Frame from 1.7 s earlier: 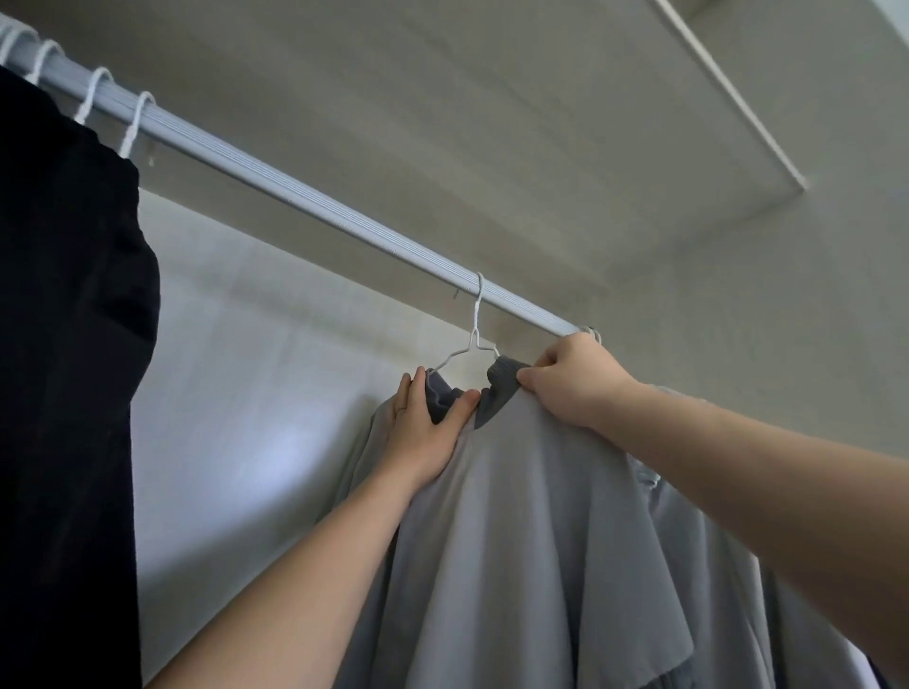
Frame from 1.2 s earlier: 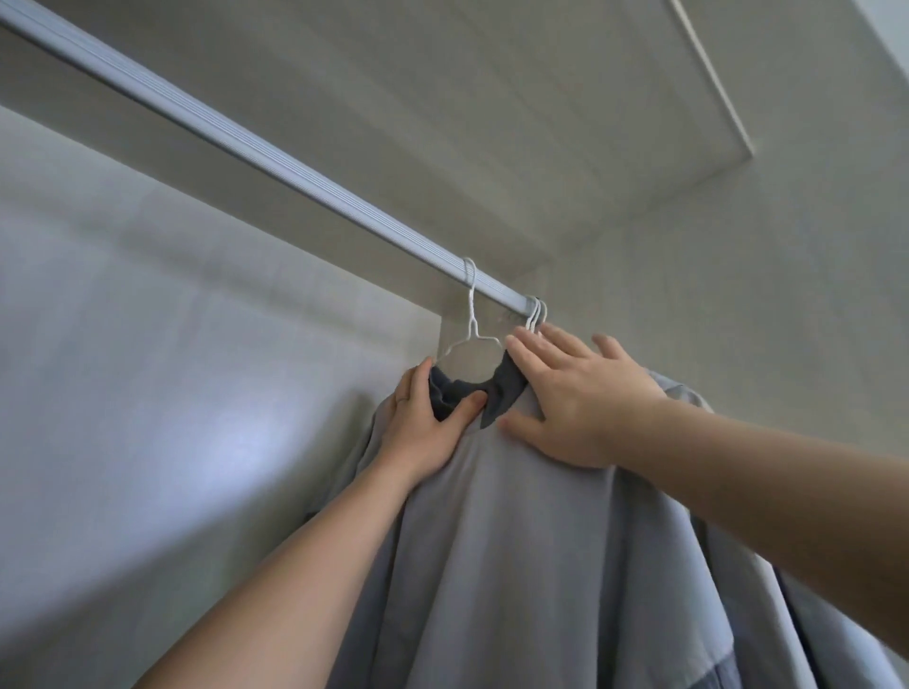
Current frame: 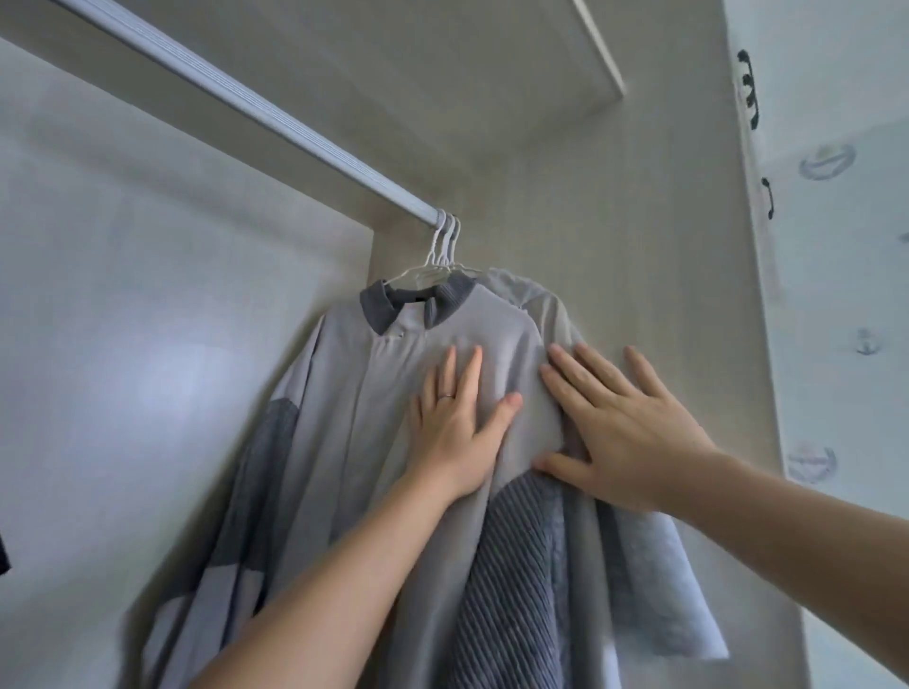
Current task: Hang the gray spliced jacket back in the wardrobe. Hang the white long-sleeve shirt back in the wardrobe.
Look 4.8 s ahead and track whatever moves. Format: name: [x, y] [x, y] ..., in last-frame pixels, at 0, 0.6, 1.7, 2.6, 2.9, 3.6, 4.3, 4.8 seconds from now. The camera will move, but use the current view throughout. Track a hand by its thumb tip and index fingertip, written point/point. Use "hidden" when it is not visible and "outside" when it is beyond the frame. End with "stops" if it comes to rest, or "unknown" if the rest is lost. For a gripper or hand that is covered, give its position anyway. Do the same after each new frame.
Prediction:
gray spliced jacket on hanger: [405, 504] outside stops
left hand: [512, 396]/[474, 345] outside unknown
right hand: [535, 453]/[545, 354] outside unknown

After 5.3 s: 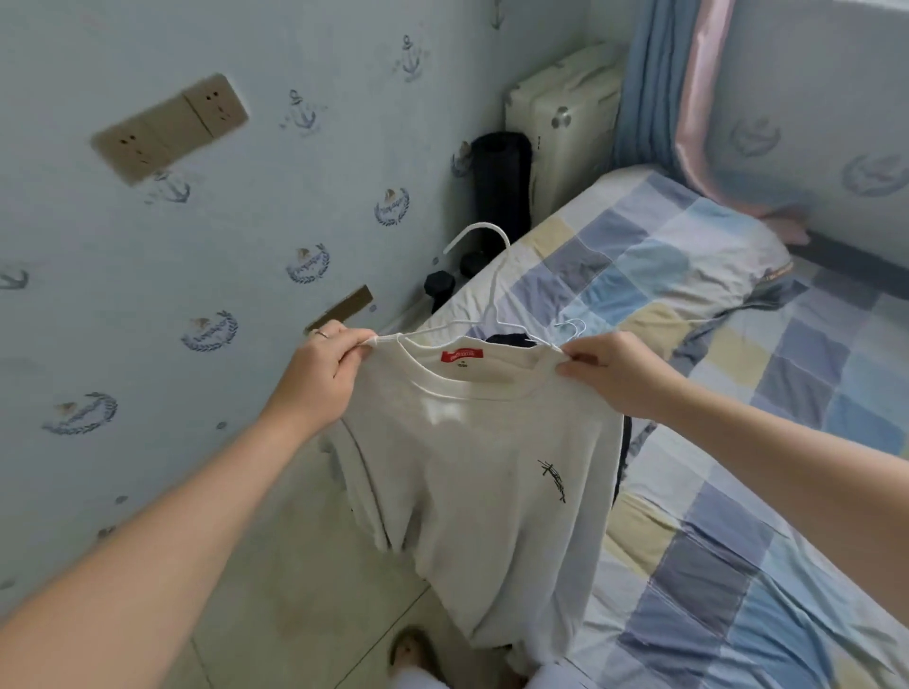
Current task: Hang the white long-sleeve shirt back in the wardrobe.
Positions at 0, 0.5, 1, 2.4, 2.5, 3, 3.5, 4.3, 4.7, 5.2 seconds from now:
white long-sleeve shirt on hanger: [483, 497] [335, 646] outside hidden hidden hidden hidden hidden hidden hidden
left hand: [362, 347]/[375, 342] outside/[12, 571] outside unknown
right hand: [563, 368]/[562, 377] [371, 495]/[350, 519] outside unknown

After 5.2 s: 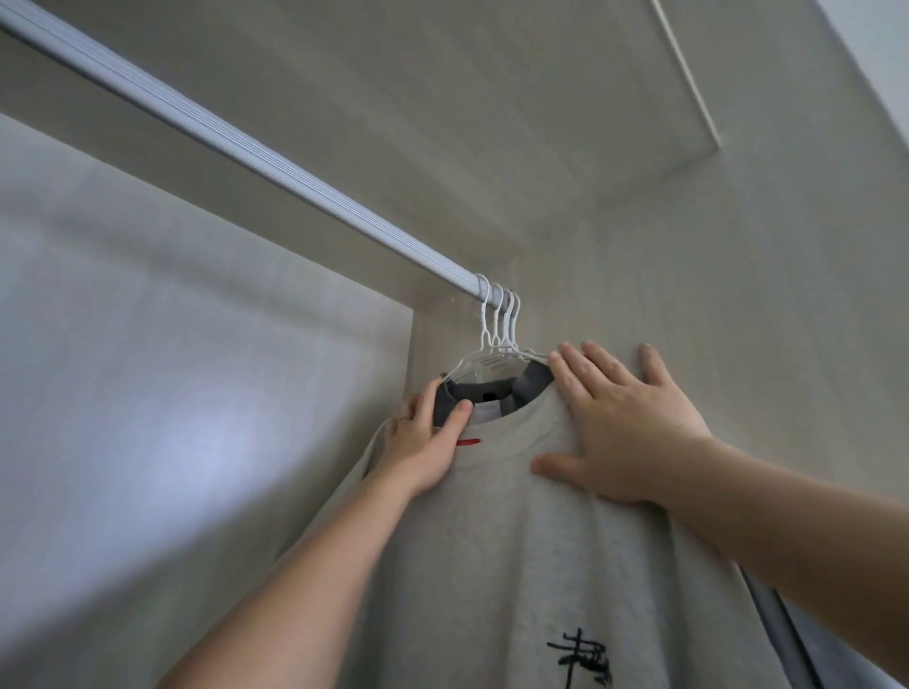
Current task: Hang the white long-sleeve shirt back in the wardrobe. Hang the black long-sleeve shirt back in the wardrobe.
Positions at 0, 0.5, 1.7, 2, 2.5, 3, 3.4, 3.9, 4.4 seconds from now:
white long-sleeve shirt on hanger: [518, 597] [519, 667] hidden hidden hidden hidden hidden hidden hidden
left hand: [464, 400]/[445, 375] [491, 407]/[452, 373] unknown
right hand: [526, 451]/[551, 344] [599, 499]/[612, 393] unknown

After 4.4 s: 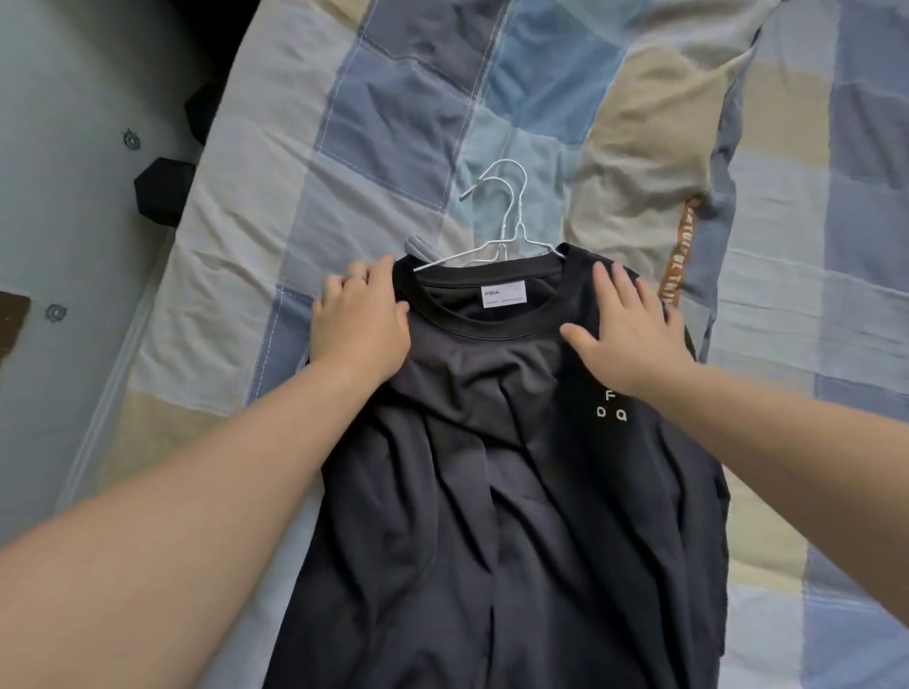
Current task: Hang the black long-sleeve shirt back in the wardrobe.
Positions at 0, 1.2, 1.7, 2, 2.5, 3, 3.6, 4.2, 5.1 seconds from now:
black long-sleeve shirt on hanger: [504, 497] outside hidden hidden hidden hidden hidden hidden hidden

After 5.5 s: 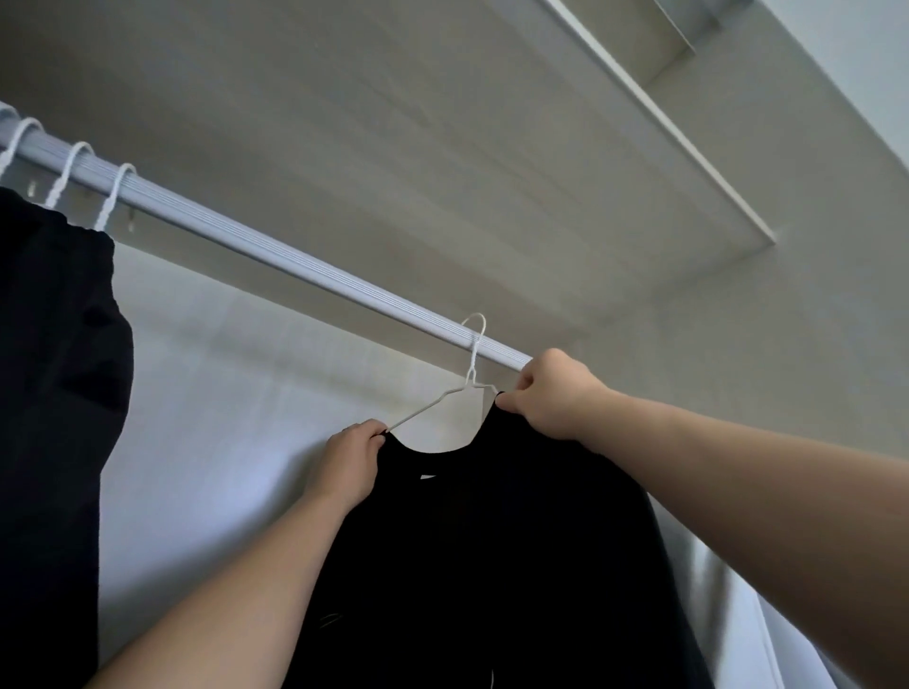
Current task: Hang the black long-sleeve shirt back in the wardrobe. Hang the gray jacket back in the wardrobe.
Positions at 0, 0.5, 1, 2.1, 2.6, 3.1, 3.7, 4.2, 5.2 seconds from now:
black long-sleeve shirt on hanger: [490, 582] [477, 626] [491, 683] outside outside outside hidden hidden hidden
left hand: [373, 438]/[387, 446] [383, 446]/[398, 448] [388, 448]/[402, 442] [544, 489]/[511, 472] [622, 552]/[571, 486] unknown
right hand: [498, 395]/[518, 400] [488, 414]/[516, 431] [563, 484]/[566, 485] [640, 586]/[655, 455] outside/[759, 542] unknown

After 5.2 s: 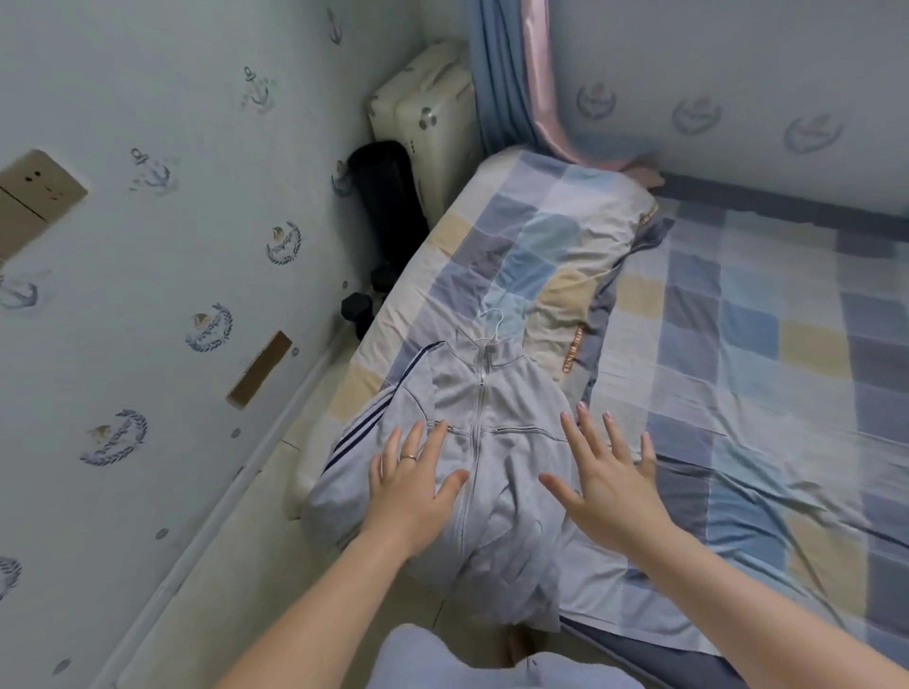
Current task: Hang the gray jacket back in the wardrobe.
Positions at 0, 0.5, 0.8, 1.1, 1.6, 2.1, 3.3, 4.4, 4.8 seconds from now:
gray zip jacket with striped sleeves on hanger: [476, 476] [476, 476] [476, 476] [476, 476] [476, 462] [475, 477] outside hidden hidden
left hand: [460, 465]/[441, 418] [451, 401]/[443, 380] [451, 387]/[448, 366] [449, 352]/[442, 331] [439, 345]/[433, 348] [400, 391]/[396, 397] outside unknown
right hand: [545, 469]/[566, 409] [508, 409]/[534, 379] [498, 396]/[520, 378] [509, 368]/[528, 348] [516, 356]/[520, 361] [521, 377]/[531, 383] outside unknown

